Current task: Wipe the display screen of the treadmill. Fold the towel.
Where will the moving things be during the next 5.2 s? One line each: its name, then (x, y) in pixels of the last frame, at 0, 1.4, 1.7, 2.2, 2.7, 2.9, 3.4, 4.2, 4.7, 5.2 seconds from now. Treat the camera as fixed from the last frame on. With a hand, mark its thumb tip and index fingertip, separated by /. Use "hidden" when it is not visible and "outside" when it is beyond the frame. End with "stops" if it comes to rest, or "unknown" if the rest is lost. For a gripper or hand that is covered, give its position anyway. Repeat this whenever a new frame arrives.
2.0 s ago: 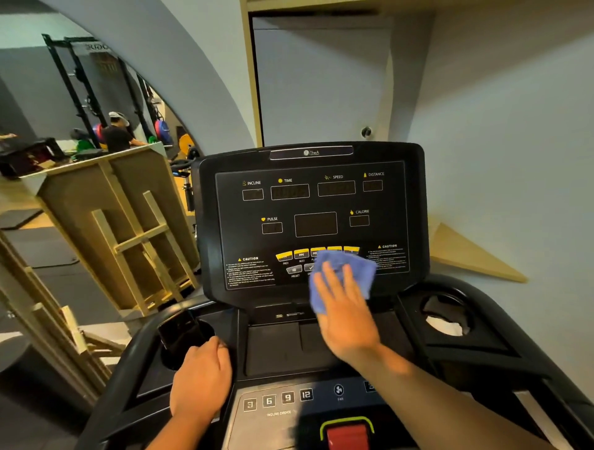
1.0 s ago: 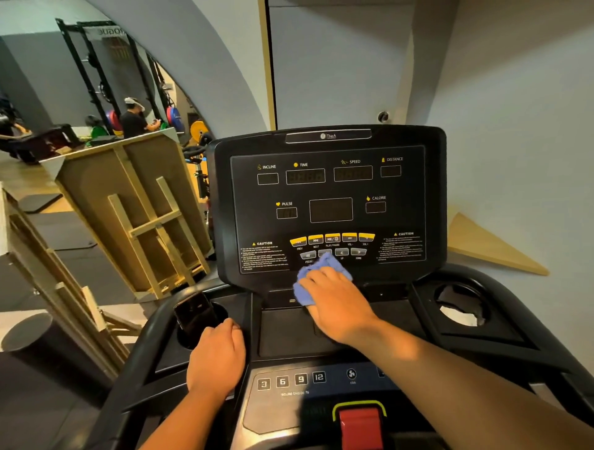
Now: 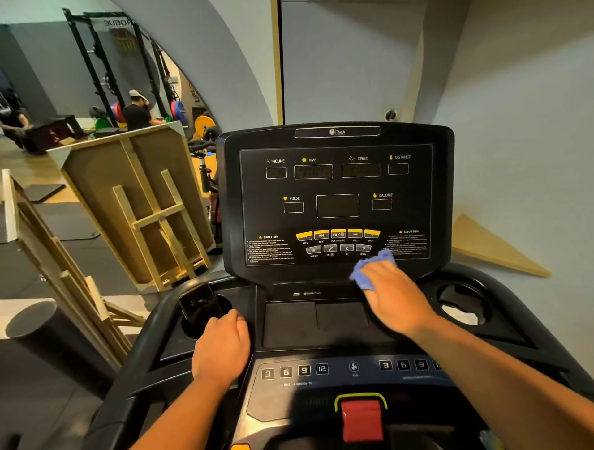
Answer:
blue towel: (373, 269) (400, 397) (442, 381) (458, 333) (456, 317) (437, 324) (364, 335) (388, 269) (349, 296) (370, 256)
left hand: (238, 315)/(245, 330) outside/(351, 377) (385, 420)/(389, 355) (428, 358)/(399, 302) (401, 340)/(403, 321) (368, 321)/(387, 341) (338, 296)/(347, 293) (340, 228)/(346, 228) (323, 245)/(320, 248) (257, 285)/(260, 285)
right hand: (370, 279)/(360, 282) (435, 407)/(416, 322) (457, 351)/(463, 315) (488, 337)/(478, 283) (468, 267)/(459, 277) (435, 254)/(424, 275) (385, 303)/(365, 296) (461, 222)/(422, 209) (368, 278)/(336, 276) (388, 232)/(366, 235)

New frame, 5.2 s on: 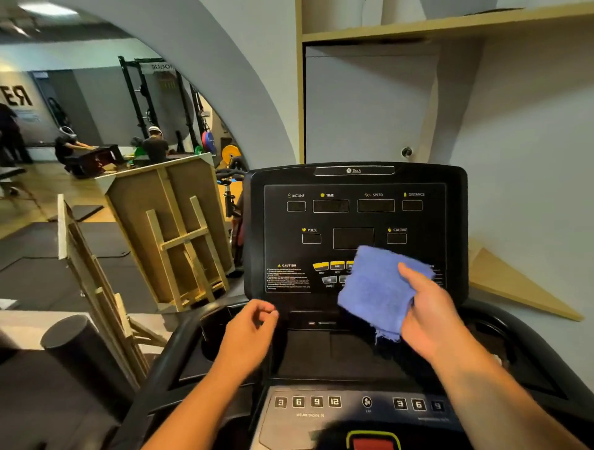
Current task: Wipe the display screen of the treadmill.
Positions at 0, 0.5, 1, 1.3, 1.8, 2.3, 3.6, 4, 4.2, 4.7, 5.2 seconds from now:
blue towel: (383, 289) (357, 205) (349, 197) (277, 232) (280, 204) (300, 249) (304, 248) (324, 250) (301, 202) (354, 241) (414, 183)
left hand: (274, 312)/(277, 312) (247, 340)/(249, 345) stops
right hand: (400, 267)/(380, 268) (314, 212)/(341, 191) (318, 219)/(335, 190) (261, 265)/(258, 230) (254, 229)/(262, 195) (279, 278)/(279, 243) (300, 277)/(288, 247) (312, 281)/(304, 247) (290, 228)/(285, 197) (339, 271)/(331, 231) (386, 200)/(401, 175)

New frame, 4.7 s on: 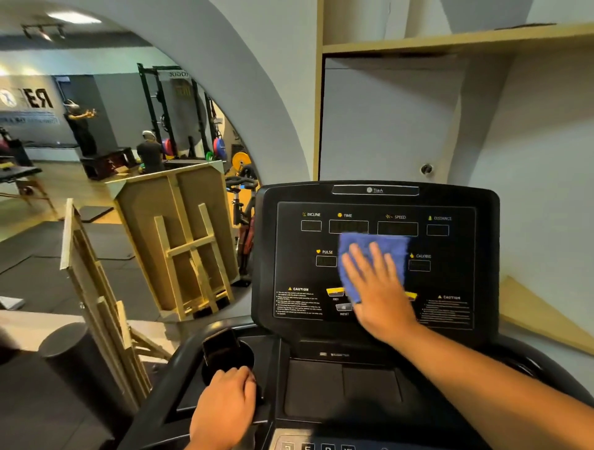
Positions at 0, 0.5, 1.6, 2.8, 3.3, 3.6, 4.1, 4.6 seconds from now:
blue towel: (373, 265) (442, 206) (421, 225) (360, 288) (296, 299) (391, 298) (342, 316) (393, 328)
right hand: (355, 298)/(348, 254) (410, 223)/(426, 196) (393, 243)/(400, 212) (335, 314)/(340, 274) (295, 329)/(281, 299) (389, 326)/(373, 293) (321, 347)/(317, 310) (392, 356)/(371, 326)

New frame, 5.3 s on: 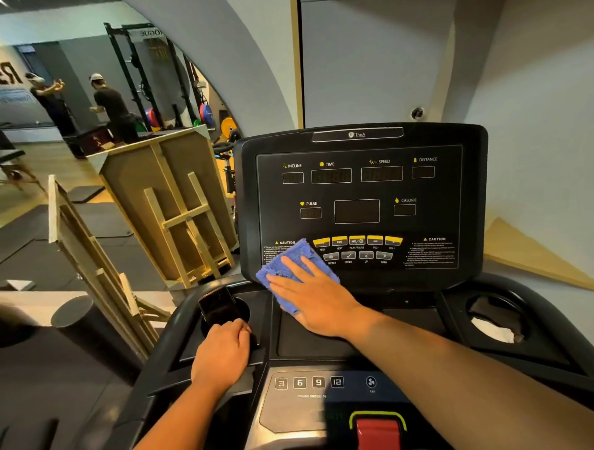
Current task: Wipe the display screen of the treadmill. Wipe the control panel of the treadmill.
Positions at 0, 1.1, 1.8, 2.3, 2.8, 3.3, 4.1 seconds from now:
blue towel: (298, 276) (397, 277) (454, 228) (469, 175) (296, 148) (291, 266) (446, 376)
left hand: (243, 325)/(250, 335) (242, 324)/(251, 332) (245, 324)/(252, 334) (244, 323)/(251, 331) (245, 320)/(250, 326) (242, 326)/(248, 334) (235, 410)/(241, 420)
right hand: (290, 305)/(272, 279) (372, 290)/(373, 255) (419, 244)/(437, 208) (437, 185)/(463, 161) (267, 167)/(278, 131) (292, 293)/(272, 271) (452, 350)/(445, 346)

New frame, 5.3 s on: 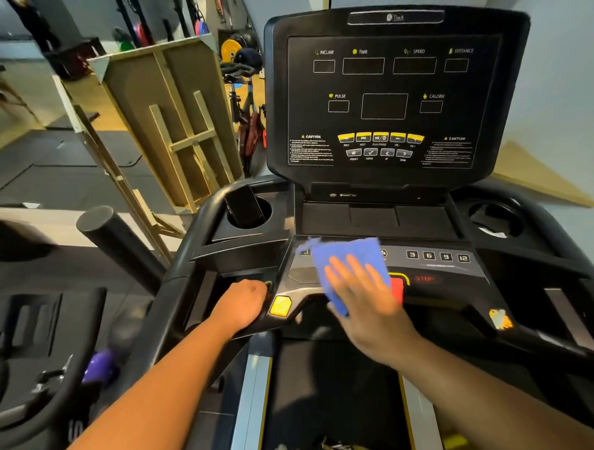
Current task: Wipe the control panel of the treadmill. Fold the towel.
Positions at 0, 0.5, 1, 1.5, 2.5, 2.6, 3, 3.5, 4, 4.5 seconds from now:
blue towel: (351, 272) (372, 266) (454, 264) (461, 269) (447, 261) (397, 256) (403, 257) (319, 310) (320, 270) (233, 347)
left hand: (257, 285)/(261, 306) (256, 286)/(257, 307) (259, 285)/(262, 307) (260, 283)/(266, 306) (259, 286)/(262, 307) (258, 285)/(262, 306) (259, 284)/(265, 304) (259, 273)/(274, 273) (323, 251)/(323, 239) (216, 320)/(210, 331)
right hand: (336, 308)/(333, 272) (370, 301)/(354, 275) (425, 285)/(429, 259) (440, 291)/(439, 264) (406, 276)/(421, 253) (361, 276)/(371, 244) (371, 279)/(383, 250) (313, 334)/(299, 322) (328, 222)/(329, 237) (253, 327)/(259, 331)

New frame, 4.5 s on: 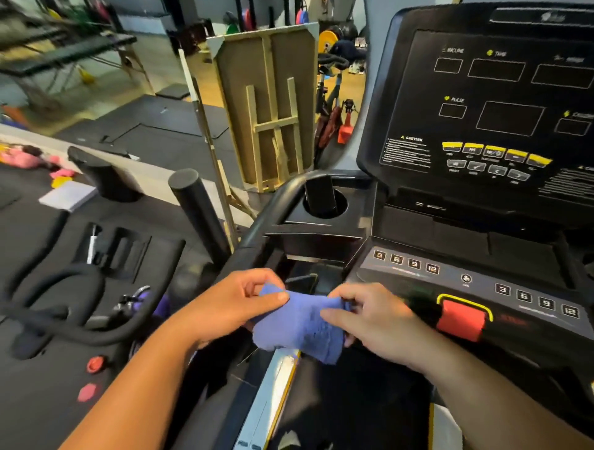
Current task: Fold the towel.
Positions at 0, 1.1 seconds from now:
blue towel: (300, 325) (293, 311)
left hand: (289, 295)/(282, 303) (287, 324)/(290, 300)
right hand: (321, 312)/(326, 318) (292, 303)/(300, 290)

